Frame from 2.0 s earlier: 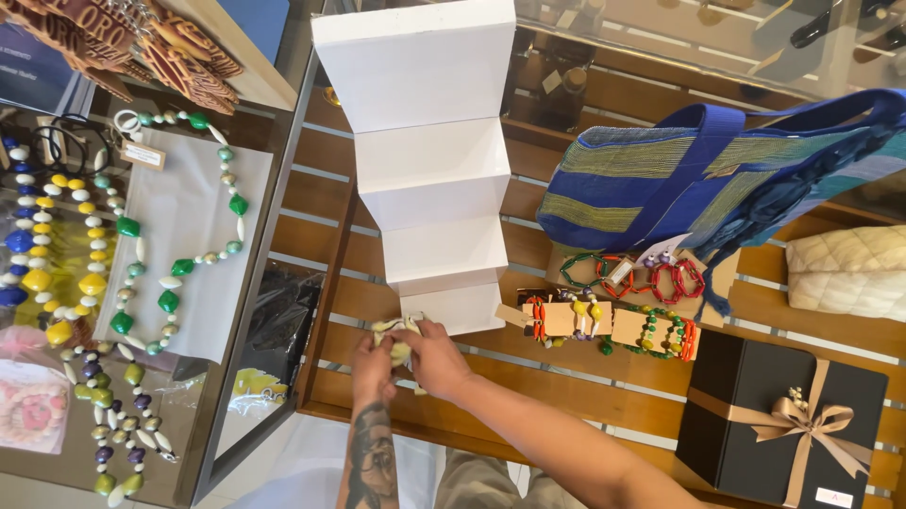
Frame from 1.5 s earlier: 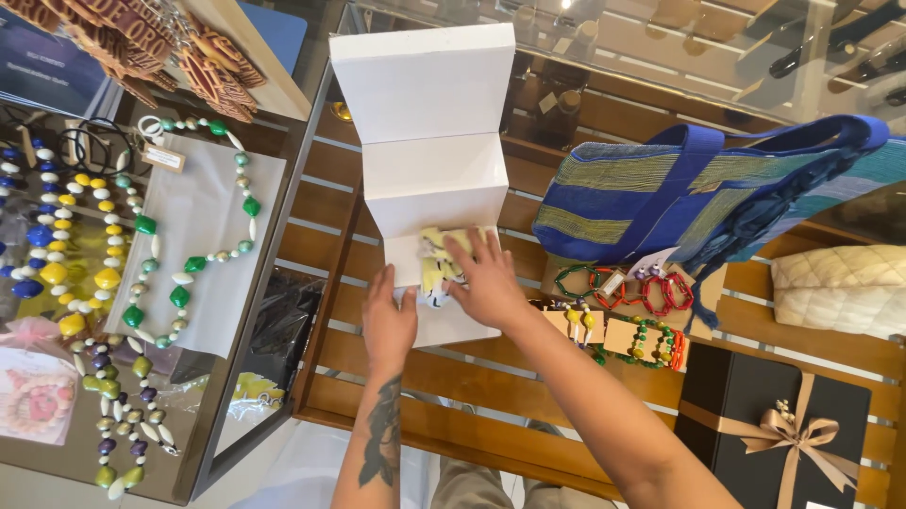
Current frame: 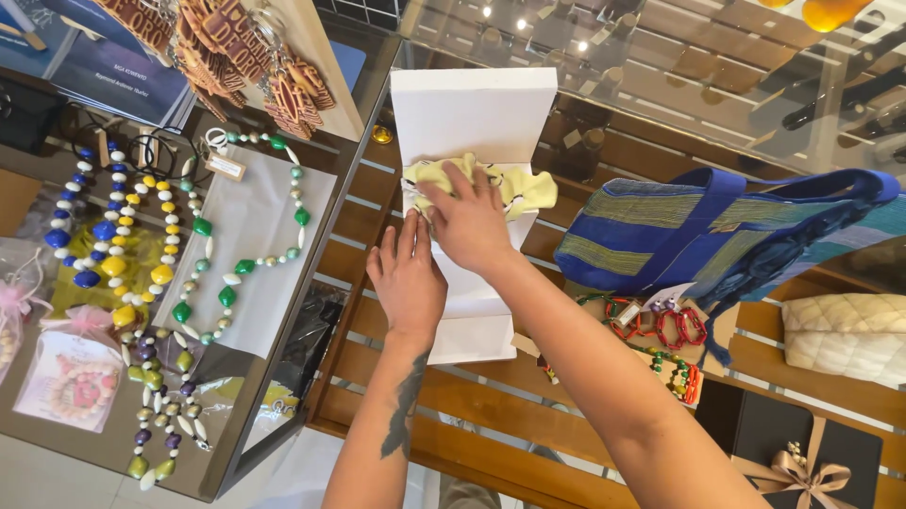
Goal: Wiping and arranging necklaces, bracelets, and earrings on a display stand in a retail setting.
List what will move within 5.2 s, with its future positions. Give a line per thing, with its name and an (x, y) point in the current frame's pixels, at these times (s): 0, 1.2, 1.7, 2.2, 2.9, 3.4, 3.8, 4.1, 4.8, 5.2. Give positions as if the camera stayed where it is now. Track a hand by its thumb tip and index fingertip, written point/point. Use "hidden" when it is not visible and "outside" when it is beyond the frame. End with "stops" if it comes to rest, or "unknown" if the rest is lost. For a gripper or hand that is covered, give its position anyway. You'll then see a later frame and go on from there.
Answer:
yellow patterned cloth: (478, 187) (505, 155) (437, 254) (427, 299) (484, 337) (434, 349) (464, 369) (525, 384) (800, 416) (803, 405)
left hand: (424, 256)/(421, 221) (423, 256)/(418, 220) (405, 285)/(392, 262) (410, 319)/(403, 301) (429, 356)/(419, 341) (398, 336)/(431, 325) (408, 343)/(453, 322) (494, 340)/(527, 330) (714, 346)/(723, 336) (698, 335)/(692, 331)
right hand: (435, 213)/(422, 183) (515, 182)/(494, 155) (460, 285)/(436, 255) (450, 333)/(424, 295) (497, 374)/(487, 329) (429, 393)/(427, 355) (491, 409)/(478, 370) (543, 419)/(536, 382) (833, 410)/(802, 381) (837, 398)/(808, 378)

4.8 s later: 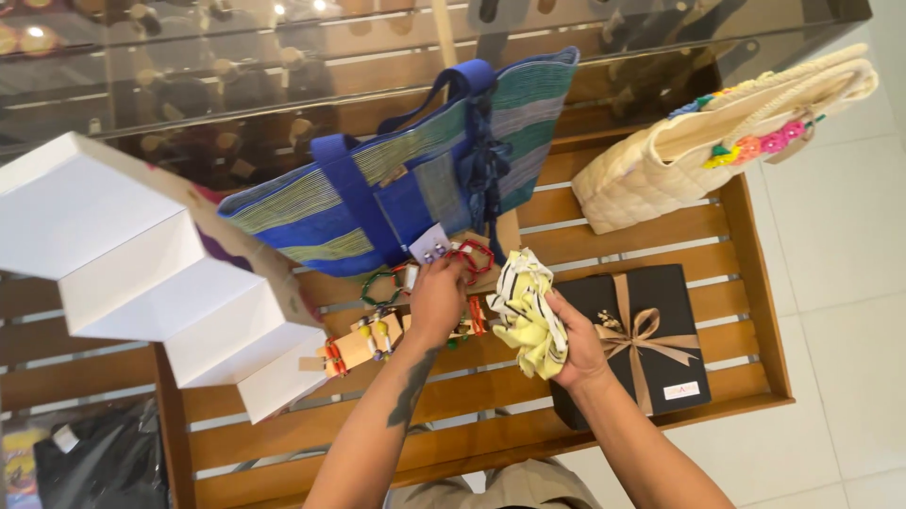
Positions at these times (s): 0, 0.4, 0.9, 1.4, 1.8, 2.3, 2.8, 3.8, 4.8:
yellow patterned cloth: (529, 314) (544, 296) (540, 294) (505, 289) (442, 345) (281, 422) (289, 443) (304, 442) (136, 480)
left hand: (461, 280)/(466, 266) (470, 268)/(467, 266) (467, 265)/(468, 264) (395, 290)/(391, 276) (302, 372)/(301, 358) (210, 404)/(252, 360) outside outside outside
right hand: (547, 296)/(526, 279) (564, 278)/(545, 268) (556, 277)/(538, 266) (518, 272)/(499, 256) (456, 316)/(428, 314) (273, 427)/(250, 404) (273, 432)/(267, 406) (288, 433)/(283, 404) (138, 480)/(111, 422)

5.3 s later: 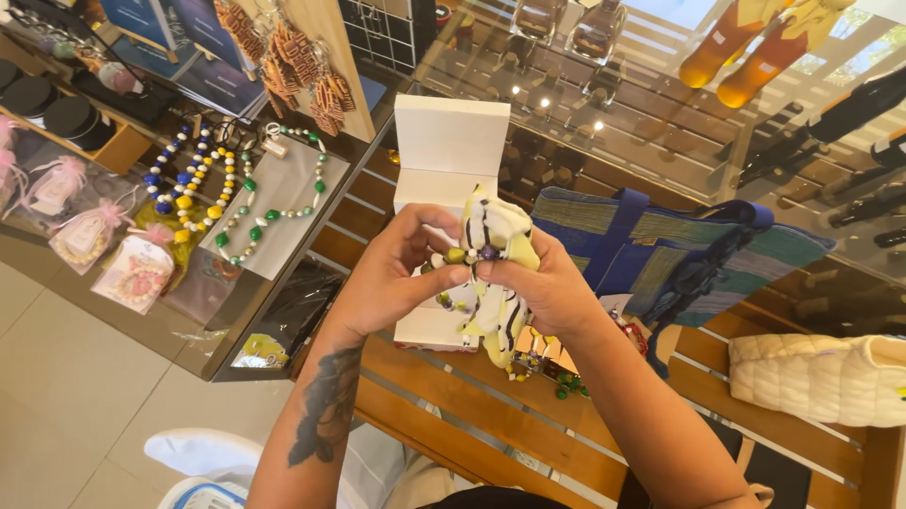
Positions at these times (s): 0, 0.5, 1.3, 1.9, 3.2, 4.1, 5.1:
yellow patterned cloth: (495, 271) (561, 232) (535, 347) (542, 285) (571, 276) (518, 331) (554, 307)
purple, olive and white bead necklace: (456, 276) (501, 247) (483, 297) (506, 297) (501, 305) (493, 281) (472, 272)
left hand: (465, 275)/(458, 234) (465, 307)/(464, 302) (487, 281)/(501, 235) (535, 307)/(537, 286) (501, 309)/(507, 271) (502, 217)/(511, 221) (447, 231)/(444, 183)
right hand: (480, 271)/(473, 235) (557, 230)/(546, 194) (530, 331)/(526, 317) (533, 319)/(543, 239) (550, 282)/(542, 202) (505, 340)/(499, 282) (541, 312)/(524, 248)

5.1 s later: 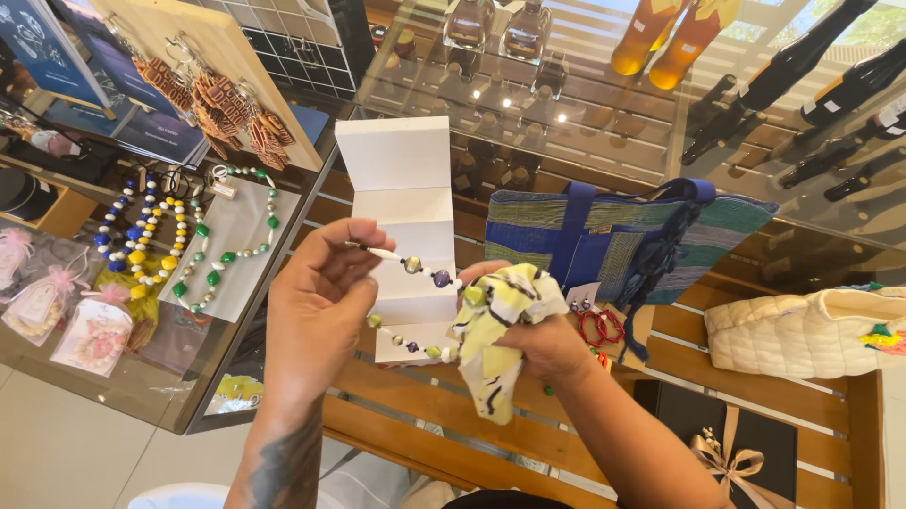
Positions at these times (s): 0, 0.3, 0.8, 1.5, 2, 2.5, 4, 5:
yellow patterned cloth: (501, 328) (507, 318) (492, 328) (487, 297) (493, 315) (527, 264) (489, 241) (414, 170)
purple, olive and white bead necklace: (418, 304) (423, 293) (451, 303) (465, 258) (423, 274) (454, 306) (435, 251) (349, 174)
left hand: (379, 272)/(370, 226) (382, 267)/(377, 253) (445, 277)/(450, 288) (459, 257)/(469, 256) (406, 248)/(420, 250) (448, 263)/(445, 258) (404, 202)/(420, 214) (335, 113)/(339, 104)
right hand: (487, 336)/(466, 273) (492, 329)/(472, 266) (483, 336)/(476, 278) (467, 319)/(467, 255) (473, 335)/(461, 287) (497, 297)/(474, 255) (465, 270)/(470, 194) (358, 134)/(353, 112)

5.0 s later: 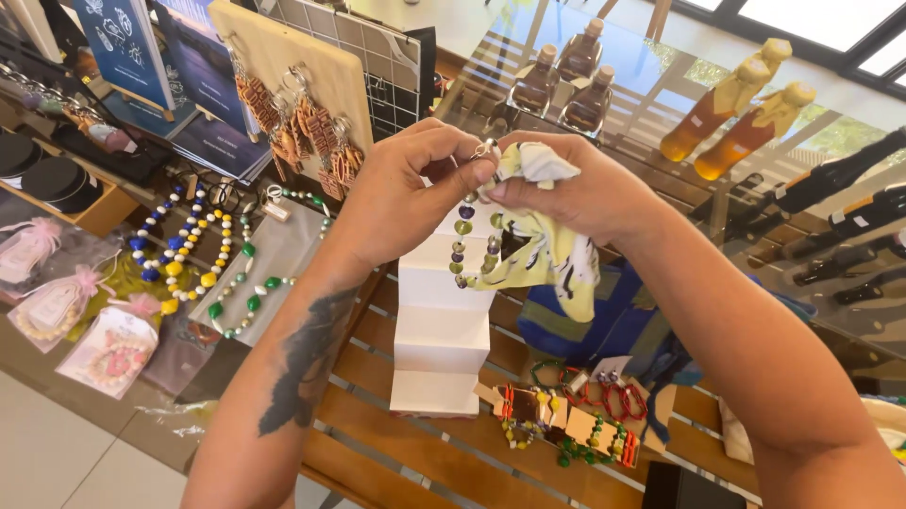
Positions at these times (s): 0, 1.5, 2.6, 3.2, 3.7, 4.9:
yellow patterned cloth: (541, 233) (503, 145) (503, 182) (513, 212) (504, 208) (500, 209)
purple, olive and white bead necklace: (477, 229) (458, 183) (464, 208) (464, 208) (461, 217) (456, 212)
left hand: (490, 171)/(486, 161) (466, 96)/(459, 90) (473, 188)/(464, 160) (462, 201)/(460, 169) (444, 196)/(448, 184) (443, 204)/(448, 166)
right hand: (493, 191)/(484, 168) (468, 126)/(471, 111) (475, 172)/(462, 154) (489, 201)/(464, 161) (500, 230)/(463, 182) (491, 237)/(468, 185)

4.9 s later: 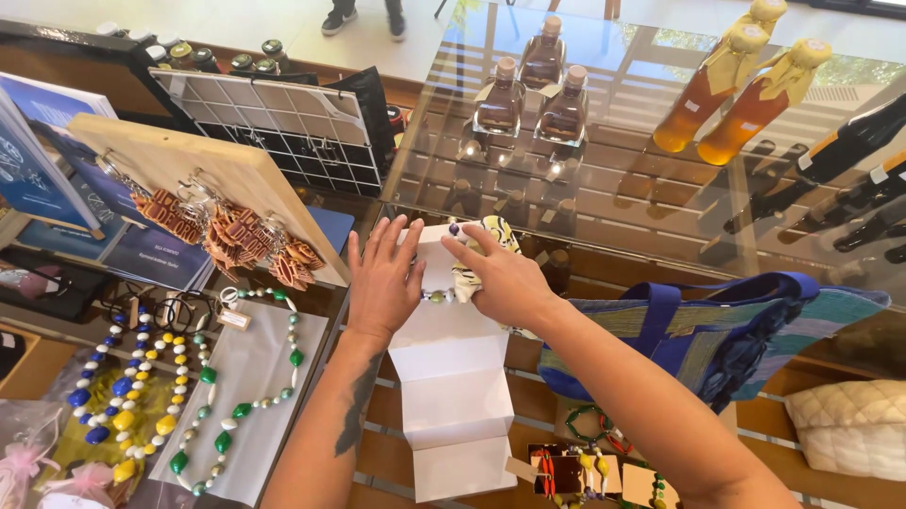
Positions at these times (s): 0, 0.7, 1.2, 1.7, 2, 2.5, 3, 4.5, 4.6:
yellow patterned cloth: (488, 262) (503, 354) (495, 368) (503, 409) (500, 443) outside outside outside outside
left hand: (420, 265)/(417, 221) (433, 316)/(437, 290) (446, 320)/(445, 296) (455, 356)/(446, 331) (470, 400)/(484, 386) (480, 477)/(520, 440) outside/(514, 464) (651, 410)/(637, 399) (651, 408)/(638, 398)
right hand: (485, 297)/(445, 241) (483, 328)/(469, 295) (477, 353)/(459, 311) (477, 390)/(479, 367) (494, 432)/(499, 385) outside outside outside outside/(809, 507)

